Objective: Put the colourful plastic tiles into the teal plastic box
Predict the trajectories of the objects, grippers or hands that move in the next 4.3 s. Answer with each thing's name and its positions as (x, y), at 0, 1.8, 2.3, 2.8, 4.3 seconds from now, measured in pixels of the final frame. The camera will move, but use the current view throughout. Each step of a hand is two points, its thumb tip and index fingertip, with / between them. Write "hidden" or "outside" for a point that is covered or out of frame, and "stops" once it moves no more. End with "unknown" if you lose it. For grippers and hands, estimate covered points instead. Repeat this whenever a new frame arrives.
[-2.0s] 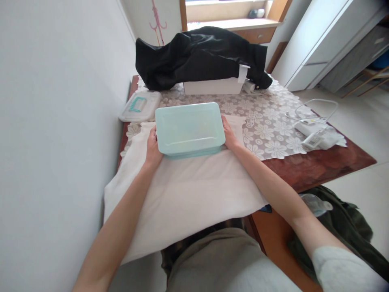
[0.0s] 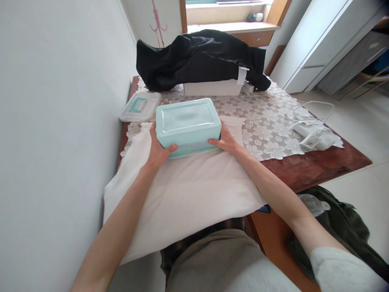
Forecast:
teal plastic box: (188, 127) (187, 126) (193, 120) (196, 117) (212, 97)
left hand: (177, 148)/(158, 120) (134, 136)/(149, 114) (128, 129)/(152, 118) (137, 127)/(155, 121) (213, 170)/(221, 169)
right hand: (206, 143)/(209, 117) (211, 148)/(214, 112) (221, 140)/(217, 119) (224, 138)/(218, 117) (238, 124)/(235, 104)

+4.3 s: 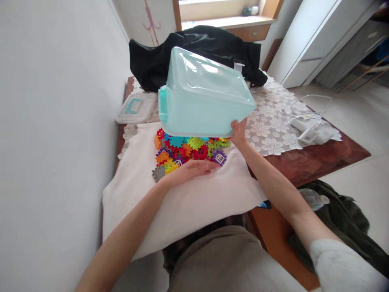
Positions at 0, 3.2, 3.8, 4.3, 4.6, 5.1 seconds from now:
teal plastic box: (207, 96) (204, 199) (201, 197) stops
left hand: (210, 169)/(219, 168) (194, 154)/(193, 148) (152, 130)/(154, 128) (163, 132)/(163, 128) (164, 133)/(162, 129) (172, 140)/(170, 135)
right hand: (233, 122)/(231, 101) (212, 138)/(205, 141) (213, 121)/(210, 126) (205, 127)/(208, 125) (217, 115)/(212, 120) (203, 133)/(202, 124)

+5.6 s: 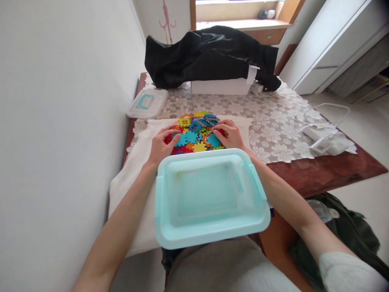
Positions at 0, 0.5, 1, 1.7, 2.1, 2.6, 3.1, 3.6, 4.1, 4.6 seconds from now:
turquoise and blue tiles: (180, 140) (179, 140) (173, 130) (157, 125) (156, 127) (173, 145) (189, 177) (204, 196) stops
pair of red window tiles: (221, 132) (221, 132) hidden hidden (228, 129) (229, 134) (227, 166) (223, 178) stops
left hand: (181, 136)/(180, 133) (182, 141)/(181, 134) (170, 129)/(166, 124) (156, 125)/(151, 127) (154, 127)/(149, 128) (168, 143)/(169, 138) (188, 178)/(193, 171) (183, 161)/(191, 149) (180, 141)/(180, 137) (186, 148)/(185, 141)
right hand: (213, 131)/(211, 131) (214, 132)/(212, 132) (221, 136)/(210, 129) (222, 129)/(220, 122) (224, 129)/(222, 124) (229, 130)/(224, 127) (230, 162)/(222, 161) (207, 138)/(204, 129) (204, 147)/(202, 132) (208, 145)/(204, 139)

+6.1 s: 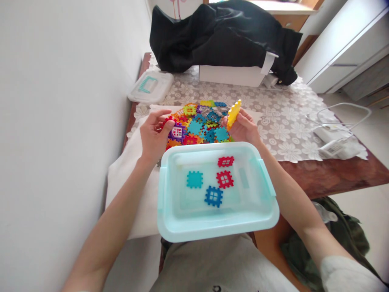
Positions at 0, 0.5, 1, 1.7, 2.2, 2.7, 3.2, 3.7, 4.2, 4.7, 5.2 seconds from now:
purple and red tiles: (174, 128) (179, 145) (185, 166) (188, 167) (188, 166) (191, 174) (202, 194) stops
yellow and orange tiles: (234, 114) (243, 144) (239, 160) (234, 161) (235, 160) (226, 172) (219, 186) stops
red and orange tiles: hidden hidden hidden hidden hidden hidden hidden (187, 138) (183, 138) (179, 134) (179, 133)
pair of teal-blue window tiles: hidden hidden hidden hidden hidden hidden hidden (220, 132) (222, 130) (221, 129) (225, 123)
right hand: (237, 115)/(230, 114) (243, 140)/(236, 133) (240, 152)/(234, 148) (237, 156)/(232, 153) (237, 154)/(232, 153) (237, 150)/(227, 152) (241, 132)/(225, 140) (212, 134)/(212, 118) (215, 130)/(214, 129) (214, 132)/(211, 124) (220, 124)/(217, 121)

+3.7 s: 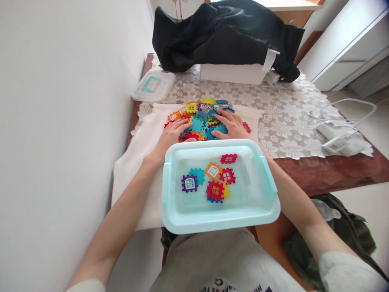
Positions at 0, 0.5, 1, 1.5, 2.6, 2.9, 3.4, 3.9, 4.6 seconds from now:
red and orange tiles: (189, 135) (185, 135) (181, 131) (181, 131) (169, 116) (168, 116) (172, 146) (195, 161) (195, 157)
pair of teal-blue window tiles: (221, 129) (223, 128) (222, 126) (226, 120) (231, 117) (233, 112) (239, 131) (234, 144) (221, 164)
left hand: (195, 139)/(192, 126) (188, 137)/(189, 131) (186, 131)/(186, 127) (187, 131)/(186, 126) (165, 112)/(156, 110) (166, 110)/(158, 109) (169, 137)/(175, 131) (197, 158)/(196, 153) (196, 159)/(200, 152)
right hand: (213, 131)/(213, 115) (216, 127)/(216, 126) (216, 129)/(212, 121) (222, 122)/(219, 119) (229, 117)/(227, 113) (231, 112)/(231, 108) (243, 127)/(239, 118) (240, 142)/(236, 138) (241, 145)/(222, 140)

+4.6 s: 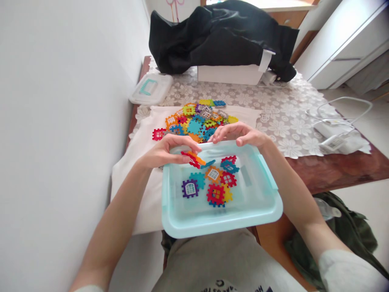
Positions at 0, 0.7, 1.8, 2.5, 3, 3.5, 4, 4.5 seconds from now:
red and orange tiles: (193, 159) (188, 172) stops
blue and orange tiles: (176, 130) (176, 130) (175, 135) (172, 134) (170, 130) (176, 136) (172, 130) (174, 140)
turquoise and teal-blue tiles: (210, 135) (210, 135) (210, 135) (217, 132) (224, 123) (222, 124) (225, 117) (239, 131)
left hand: (194, 162)/(198, 154) (189, 130)/(187, 126) (182, 137)/(184, 128) (181, 135)/(181, 130) (173, 127)/(174, 124) (184, 140)/(184, 132) (182, 131)/(176, 126) (175, 136)/(173, 135)
right hand: (239, 146)/(219, 142) (212, 130)/(215, 112) (213, 130)/(212, 127) (211, 137)/(208, 131) (217, 126)/(215, 120) (223, 126)/(215, 119) (223, 119)/(223, 112) (239, 129)/(230, 119)

